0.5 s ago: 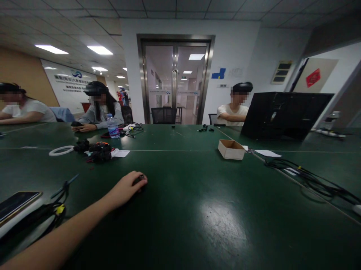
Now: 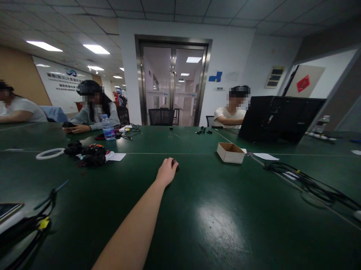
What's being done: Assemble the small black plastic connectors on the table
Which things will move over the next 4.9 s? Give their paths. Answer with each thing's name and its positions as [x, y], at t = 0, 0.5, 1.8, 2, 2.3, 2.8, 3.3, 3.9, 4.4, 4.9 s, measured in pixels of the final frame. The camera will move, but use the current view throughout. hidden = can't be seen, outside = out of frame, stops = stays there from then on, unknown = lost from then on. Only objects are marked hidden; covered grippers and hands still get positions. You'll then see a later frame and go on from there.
small black plastic connector: [174, 162] [174, 166] [181, 161] [181, 160] [181, 161] [181, 161] [180, 161] [178, 159] [178, 159] [182, 160]

